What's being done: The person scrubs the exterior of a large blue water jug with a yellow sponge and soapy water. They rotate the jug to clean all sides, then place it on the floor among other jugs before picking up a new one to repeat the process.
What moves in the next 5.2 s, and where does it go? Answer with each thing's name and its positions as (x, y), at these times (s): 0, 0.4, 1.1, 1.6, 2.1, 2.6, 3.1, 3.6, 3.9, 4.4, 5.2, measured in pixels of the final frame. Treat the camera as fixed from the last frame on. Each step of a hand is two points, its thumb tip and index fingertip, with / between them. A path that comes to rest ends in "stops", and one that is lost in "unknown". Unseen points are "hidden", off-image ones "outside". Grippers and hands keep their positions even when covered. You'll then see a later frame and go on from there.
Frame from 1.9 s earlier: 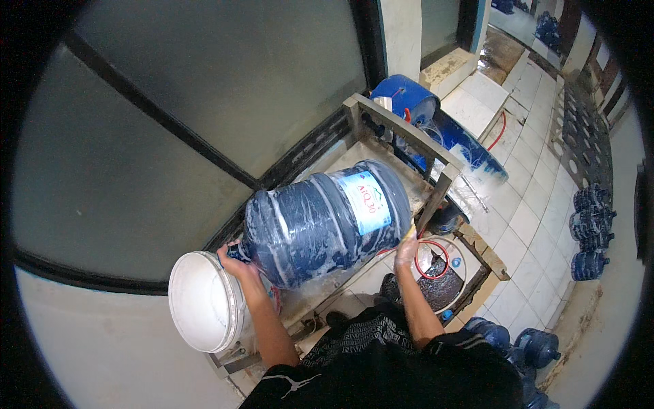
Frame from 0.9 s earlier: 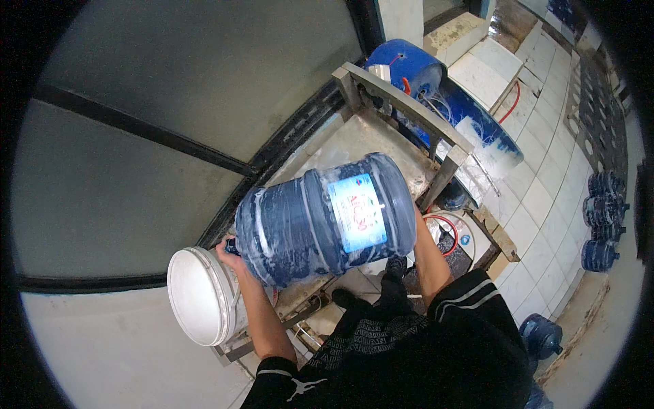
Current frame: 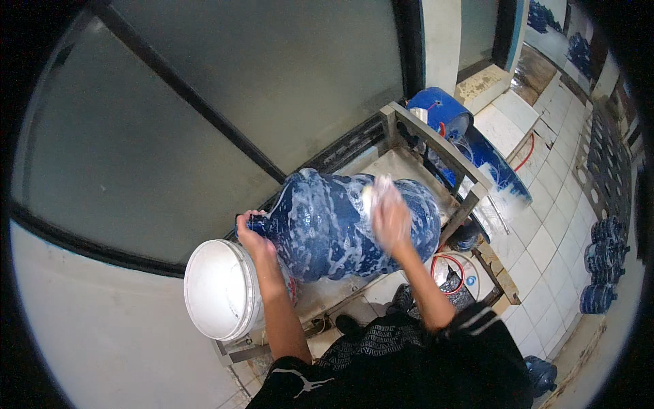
soapy blue water jug: (342, 226) (353, 219) (354, 221) (356, 224) (356, 226) (358, 232) (359, 246) (356, 227) (365, 223) (361, 227) (370, 214)
yellow sponge: (376, 193) (337, 155) (292, 195) (400, 178) (415, 178) (438, 198) (443, 213) (448, 245) (435, 200) (387, 179) (298, 210)
left hand: (246, 212)/(251, 211) (259, 205)/(263, 204) (264, 209)/(266, 207) (258, 221)/(264, 219) (253, 231)/(261, 227) (249, 236)/(257, 230) (255, 238)/(260, 235) (255, 210)/(257, 209) (265, 194)/(267, 190) (266, 202)/(268, 200) (269, 201)/(272, 201)
right hand: (375, 203)/(377, 189) (337, 157)/(342, 165) (282, 222)/(286, 201) (394, 189)/(408, 180) (413, 187)/(425, 179) (438, 209)/(431, 198) (444, 219)/(432, 211) (449, 242)/(439, 236) (436, 211)/(436, 201) (391, 197)/(392, 185) (302, 236)/(300, 221)

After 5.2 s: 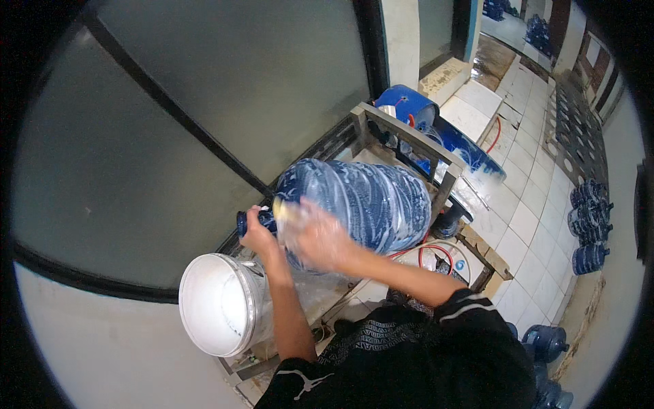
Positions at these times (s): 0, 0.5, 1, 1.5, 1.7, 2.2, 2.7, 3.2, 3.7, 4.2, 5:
soapy blue water jug: (353, 208) (340, 210) (340, 218) (330, 229) (336, 246) (334, 254) (352, 237) (278, 262) (287, 260) (274, 255) (266, 244)
yellow sponge: (284, 212) (354, 220) (398, 238) (402, 247) (396, 193) (409, 211) (440, 252) (349, 179) (272, 202) (336, 175) (319, 225)
left hand: (254, 209)/(257, 208) (249, 217)/(256, 219) (238, 236)/(244, 233) (229, 243)/(234, 240) (234, 250)/(242, 246) (236, 262)/(240, 263) (241, 242)/(244, 243) (273, 201)/(260, 201) (295, 201)/(276, 179) (292, 203)/(269, 187) (277, 206)/(255, 198)
right hand: (292, 236)/(287, 221) (348, 236)/(357, 211) (398, 234)/(414, 222) (412, 232)/(399, 229) (414, 195)/(406, 185) (422, 217)/(412, 210) (435, 254)/(434, 243) (339, 197)/(331, 179) (257, 240)/(253, 227) (315, 194)/(303, 181) (290, 229)/(294, 231)

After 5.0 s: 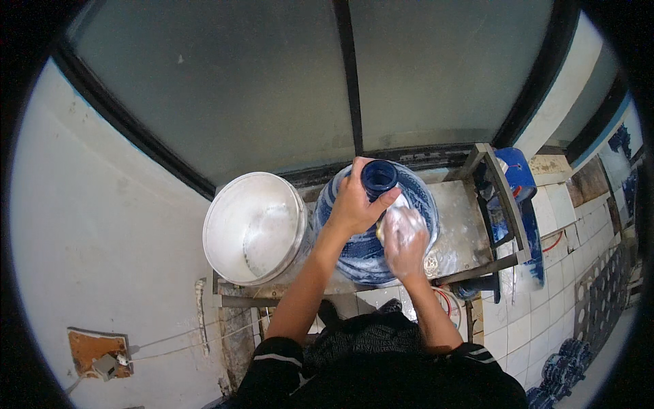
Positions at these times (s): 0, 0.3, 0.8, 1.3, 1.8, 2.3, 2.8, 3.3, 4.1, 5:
soapy blue water jug: (375, 220) (369, 222) (327, 234) (374, 254) (469, 379) (496, 404) (536, 387) (561, 376) (554, 382) (538, 378)
yellow sponge: (391, 220) (363, 234) (253, 237) (253, 237) hidden hidden hidden hidden hidden hidden
left hand: (399, 189)/(377, 165) (359, 245)/(341, 203) (257, 281)/(258, 270) (300, 281)/(305, 263) (435, 380)/(459, 340) outside/(515, 399) (551, 396)/(556, 389) (574, 389)/(577, 384) (565, 390)/(571, 381) (547, 388)/(553, 379)
right hand: (392, 216)/(390, 219) (346, 244)/(346, 231) (319, 206)/(370, 181) (377, 222)/(403, 210) (489, 392)/(502, 388) (507, 403)/(521, 402) outside outside outside outside

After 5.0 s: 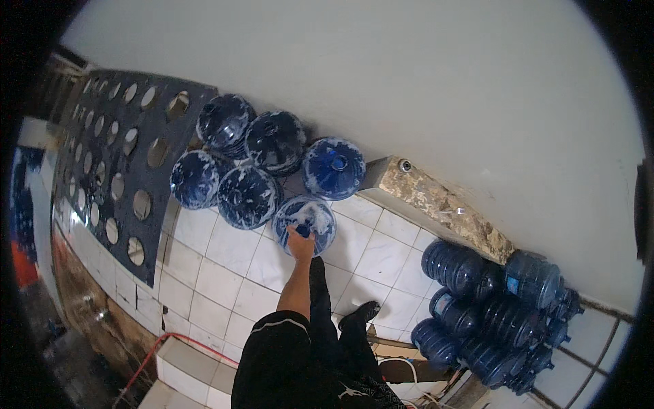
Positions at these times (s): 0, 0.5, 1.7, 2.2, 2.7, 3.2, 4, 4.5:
soapy blue water jug: (305, 226) (301, 218) (330, 178) (330, 178) hidden hidden hidden hidden
dark blue water jug: (450, 266) (450, 266) (458, 265) (441, 260) (440, 314) outside outside outside
left hand: (316, 232)/(291, 224) (313, 228)/(294, 214) (473, 292)/(480, 275) (461, 279)/(469, 271) (467, 341)/(474, 336) outside outside outside
right hand: (462, 361)/(461, 359) outside/(412, 407) (458, 388)/(455, 384) (418, 403)/(412, 402) outside/(376, 408) outside outside outside

